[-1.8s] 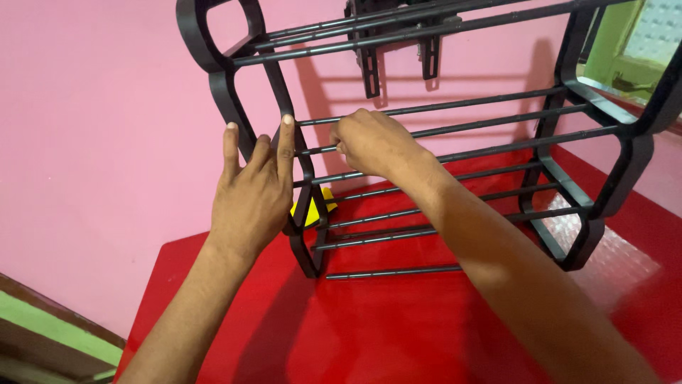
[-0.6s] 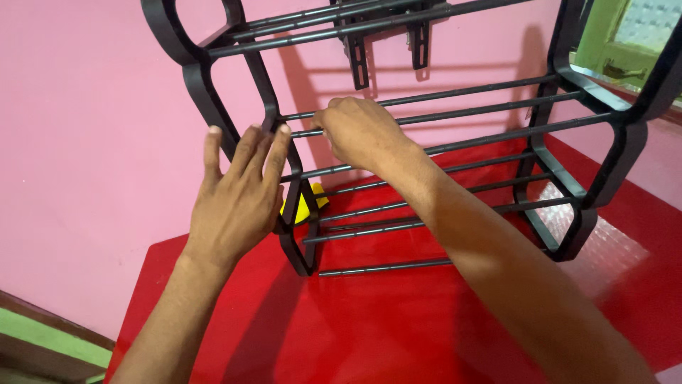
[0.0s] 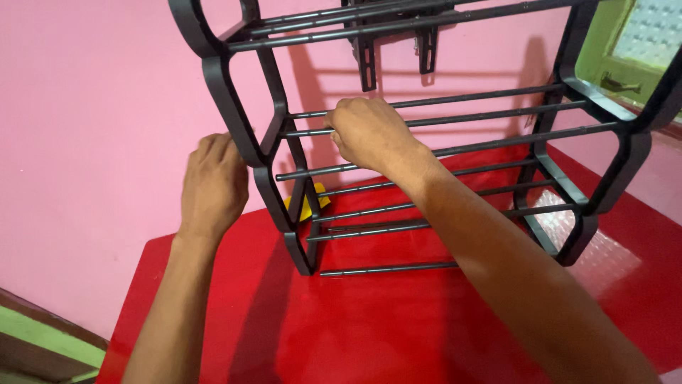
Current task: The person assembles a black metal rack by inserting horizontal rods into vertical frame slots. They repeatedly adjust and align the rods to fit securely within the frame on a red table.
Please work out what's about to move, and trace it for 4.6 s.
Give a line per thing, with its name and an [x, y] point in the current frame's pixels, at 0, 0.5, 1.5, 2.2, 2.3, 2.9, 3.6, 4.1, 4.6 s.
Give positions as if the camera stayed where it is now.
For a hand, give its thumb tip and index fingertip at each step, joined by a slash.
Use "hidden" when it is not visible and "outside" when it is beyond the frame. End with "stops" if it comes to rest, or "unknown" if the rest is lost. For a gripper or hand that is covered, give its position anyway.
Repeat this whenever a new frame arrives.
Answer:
left hand: [239, 161]/[246, 133] [269, 144]/[276, 125] [274, 148]/[278, 127] [275, 147]/[279, 124] [276, 147]/[279, 123] [253, 163]/[265, 122] [274, 177]/[260, 146] [277, 171]/[260, 143] [275, 172]/[262, 148]
right hand: [335, 133]/[337, 129] [329, 132]/[338, 132] [327, 131]/[329, 132] [319, 133]/[319, 127] [322, 133]/[323, 126] [330, 132]/[330, 121] [309, 180]/[302, 167] [318, 168]/[299, 159] [320, 161]/[303, 156]

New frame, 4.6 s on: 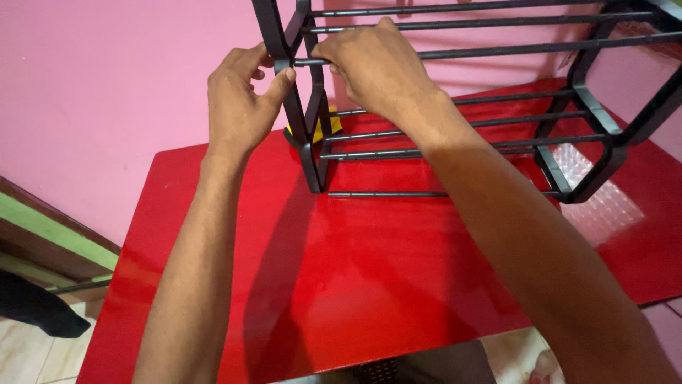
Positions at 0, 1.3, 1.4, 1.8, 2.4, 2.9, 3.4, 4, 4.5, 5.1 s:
black metal rod: [485, 51] [500, 42] [499, 41] [500, 41] [501, 44] [505, 43] [509, 41] [502, 43] stops
left hand: [292, 72]/[279, 44] [288, 77]/[281, 42] [288, 75]/[281, 41] [296, 78]/[283, 35] [298, 85]/[283, 36] [299, 83]/[290, 37] [302, 85]/[289, 34] [296, 82]/[280, 37] [286, 98]/[259, 68] [490, 125]/[515, 87]
right hand: [342, 65]/[323, 58] [352, 63]/[319, 36] [351, 62]/[320, 35] [346, 59]/[319, 37] [345, 57]/[319, 42] [348, 55]/[316, 42] [346, 56]/[316, 42] [360, 61]/[344, 23] outside outside

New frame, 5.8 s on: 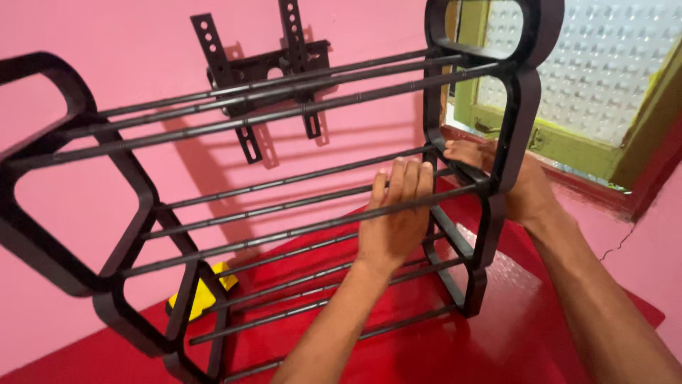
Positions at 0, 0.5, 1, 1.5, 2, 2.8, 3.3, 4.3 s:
black plastic rack side frame: [465, 167] [465, 166] [466, 164] [455, 165] [440, 169] [178, 307] stops
black metal rod: [314, 226] [314, 226] [314, 226] [314, 226] [314, 226] [314, 226] [290, 251] [299, 236]
left hand: [422, 194]/[424, 163] [425, 184]/[426, 165] [426, 179]/[427, 161] [430, 178]/[431, 158] [417, 185]/[420, 151] [130, 312]/[79, 306] [138, 313]/[58, 280] [134, 317]/[80, 279]
right hand: [460, 175]/[451, 152] [467, 169]/[451, 161] [463, 169]/[451, 155] [484, 152]/[465, 142] [464, 165]/[455, 145] unknown

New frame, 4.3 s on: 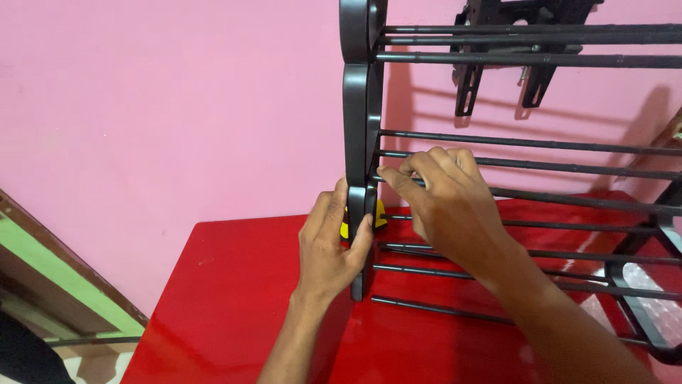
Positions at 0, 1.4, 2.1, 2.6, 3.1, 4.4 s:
black plastic rack side frame: [368, 156] [371, 153] [348, 158] [350, 158] [354, 162] [359, 162]
left hand: [367, 218]/[346, 172] [364, 223]/[350, 180] [344, 218]/[346, 204] [365, 211]/[367, 205] [368, 213]/[373, 205] [372, 211]/[372, 199]
right hand: [414, 187]/[386, 169] [432, 229]/[427, 221] [471, 260]/[459, 247] [457, 242]/[449, 229] [412, 222]/[406, 212] [413, 209]/[396, 200]

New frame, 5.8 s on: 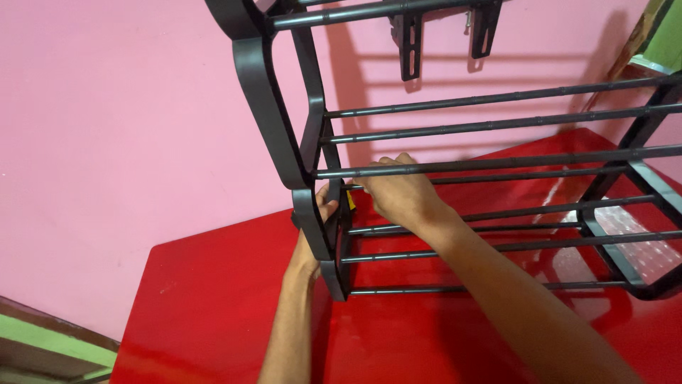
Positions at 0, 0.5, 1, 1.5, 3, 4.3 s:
right hand: [374, 189]/[362, 184] [376, 189]/[359, 182] [370, 191]/[363, 182] [363, 231]/[360, 219] [374, 216]/[352, 207] [375, 185]/[368, 180]

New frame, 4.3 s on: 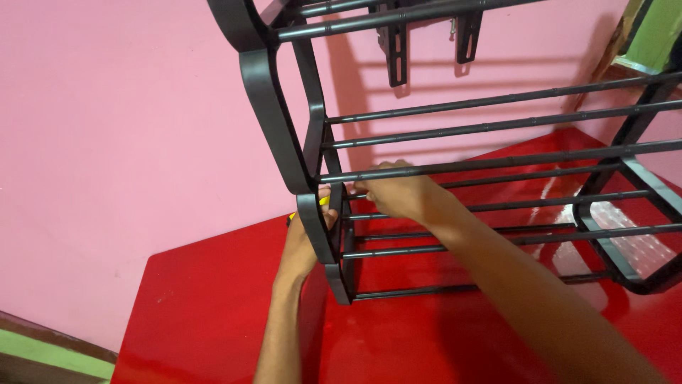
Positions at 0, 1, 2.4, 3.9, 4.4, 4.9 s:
left hand: [331, 215]/[332, 193] [333, 210]/[330, 191] [334, 221]/[332, 196] [330, 241]/[339, 212] [326, 237]/[332, 209] [323, 232]/[330, 205]
right hand: [372, 191]/[365, 186] [373, 190]/[354, 186] [367, 207]/[358, 197] [366, 257]/[352, 248] [374, 259]/[359, 239] [421, 265]/[409, 237]

